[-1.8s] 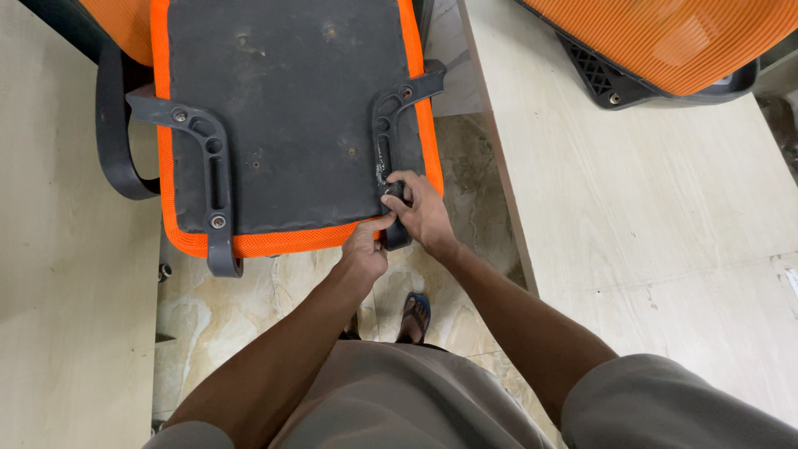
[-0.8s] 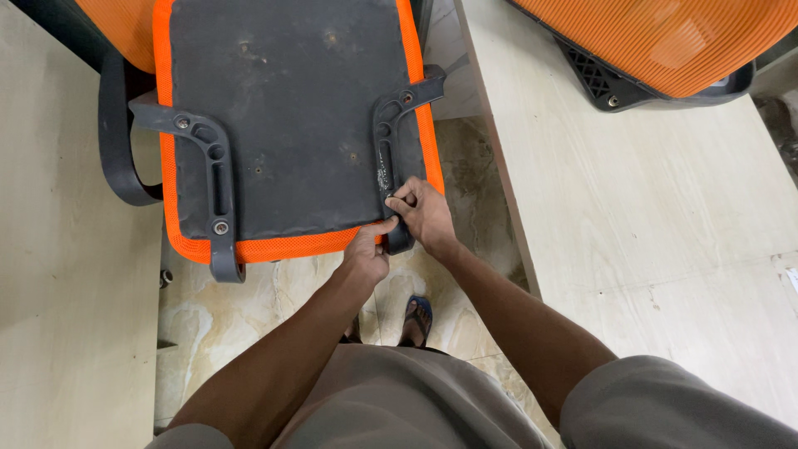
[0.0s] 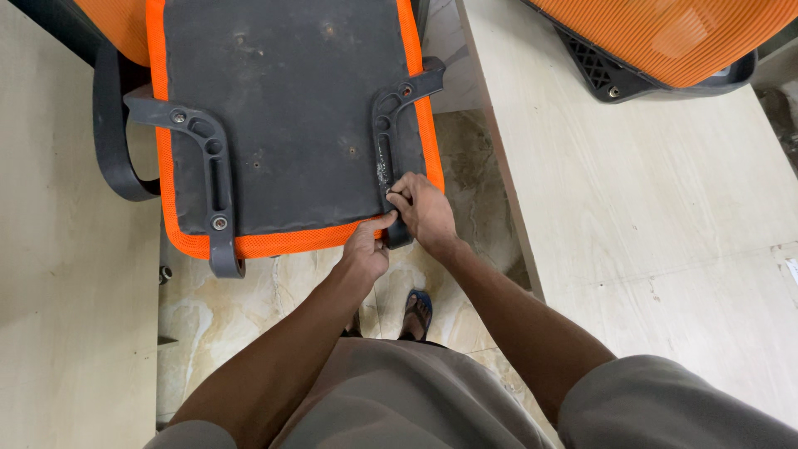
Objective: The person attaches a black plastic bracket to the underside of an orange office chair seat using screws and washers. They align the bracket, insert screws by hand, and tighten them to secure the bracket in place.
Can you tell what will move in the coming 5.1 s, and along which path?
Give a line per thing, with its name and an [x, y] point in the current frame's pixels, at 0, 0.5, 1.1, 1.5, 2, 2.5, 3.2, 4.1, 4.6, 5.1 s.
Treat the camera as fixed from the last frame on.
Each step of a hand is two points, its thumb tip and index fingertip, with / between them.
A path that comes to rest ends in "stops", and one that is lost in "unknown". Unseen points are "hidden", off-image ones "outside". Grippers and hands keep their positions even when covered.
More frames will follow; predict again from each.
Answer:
orange chair seat with black underside: [289, 106] [288, 102] [291, 95] [287, 112] [282, 111] [268, 105] [268, 111] [269, 109] [279, 108] [277, 107]
left hand: [392, 213]/[382, 209] [388, 208]/[380, 208] [384, 203]/[388, 218] [393, 201]/[395, 218] [400, 100]/[388, 80] [386, 98]/[386, 80] [388, 104]/[389, 84] [390, 107]/[390, 81] [392, 105]/[383, 83] [370, 121]/[367, 117]
right hand: [389, 196]/[398, 190] [396, 196]/[402, 182] [451, 177]/[441, 181] [447, 173]/[437, 182] [445, 156]/[423, 167] [434, 153]/[419, 170] [433, 158]/[420, 173] [446, 161]/[428, 172] [451, 165]/[433, 174] [446, 168]/[432, 176]

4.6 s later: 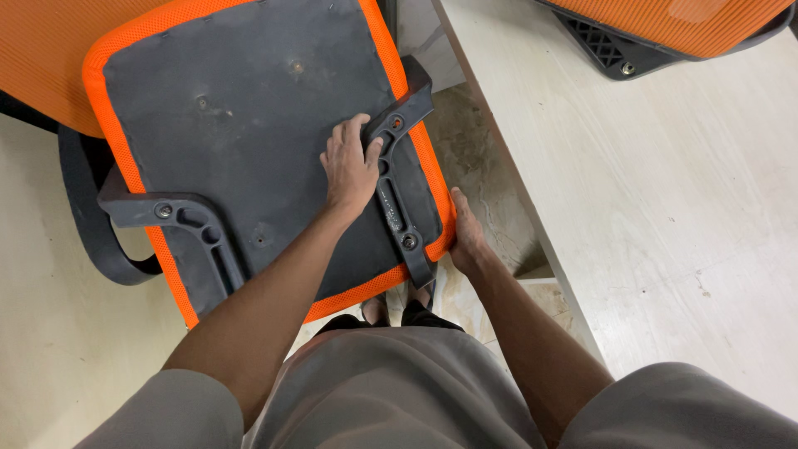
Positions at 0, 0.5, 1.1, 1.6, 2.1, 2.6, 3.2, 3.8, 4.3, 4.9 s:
orange chair seat with black underside: [268, 150] [266, 148] [283, 146] [265, 149] [256, 161] stops
left hand: [381, 141]/[368, 118] [360, 165]/[356, 162] [337, 181]/[333, 176] [344, 178]/[340, 177] [361, 186]/[361, 184] [533, 212]/[526, 210] outside/[778, 406] outside outside outside
right hand: [457, 190]/[439, 198] [452, 192]/[439, 199] [456, 202]/[444, 208] [451, 203]/[434, 213] [443, 202]/[441, 209] [548, 223]/[537, 229] outside outside outside outside

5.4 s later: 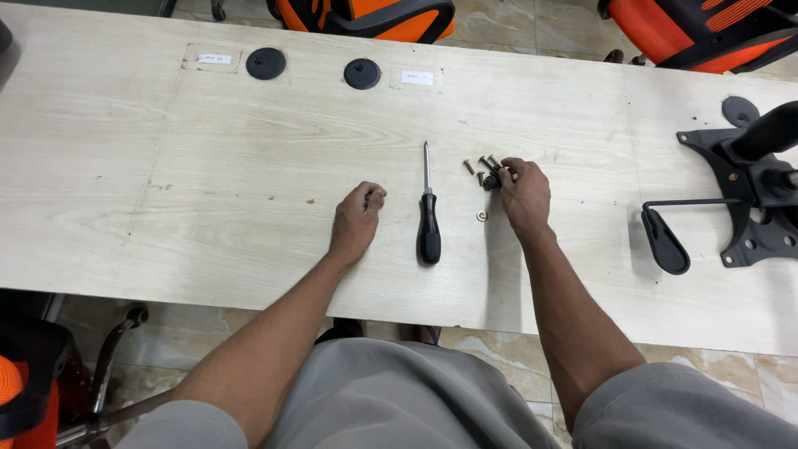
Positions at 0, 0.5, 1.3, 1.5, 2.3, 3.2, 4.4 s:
flat metal washer: [481, 216] [481, 216] hidden hidden [502, 203] [522, 203] [518, 205]
black-handled screwdriver: [428, 208] [428, 208] [428, 208] [428, 208] [415, 188] [429, 186] [429, 186]
left hand: [381, 191]/[383, 197] [387, 169]/[393, 175] [491, 181]/[484, 176] [487, 187]/[483, 179] [487, 194]/[492, 181] [467, 160]/[463, 147] [469, 158]/[465, 140]
right hand: [503, 169]/[505, 164] [499, 173]/[501, 176] [484, 185]/[479, 179] [484, 188]/[481, 180] [498, 203]/[501, 195] [522, 202]/[519, 199] [519, 204]/[517, 201]

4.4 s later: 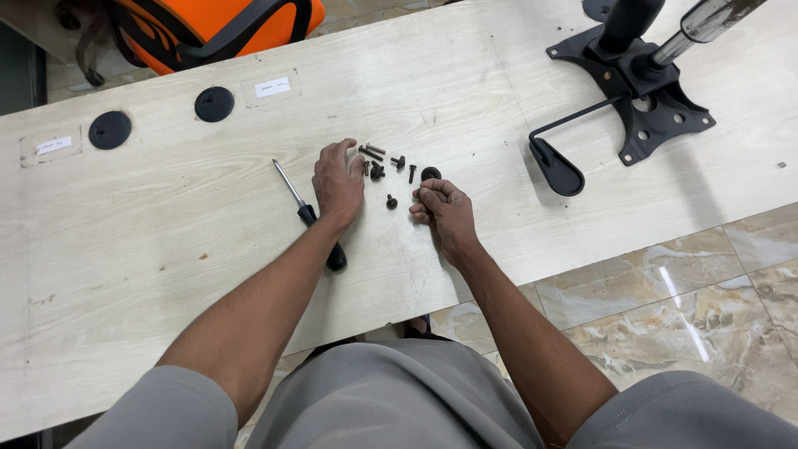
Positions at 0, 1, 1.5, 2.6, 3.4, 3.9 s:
flat metal washer: [416, 193] [420, 195] [401, 179] [398, 178] [416, 175] [402, 181]
long dark bolt: [370, 153] [372, 154] [369, 165] [389, 183] [411, 180] [407, 185]
left hand: [362, 160]/[352, 142] [362, 152]/[359, 149] [359, 161]/[361, 149] [387, 191]/[381, 181] [412, 190]/[408, 181] [410, 187]/[393, 168]
right hand: [423, 189]/[421, 186] [427, 191]/[424, 188] [404, 178]/[403, 176] [404, 180]/[402, 178] [422, 175]/[421, 176] [411, 181]/[406, 183]

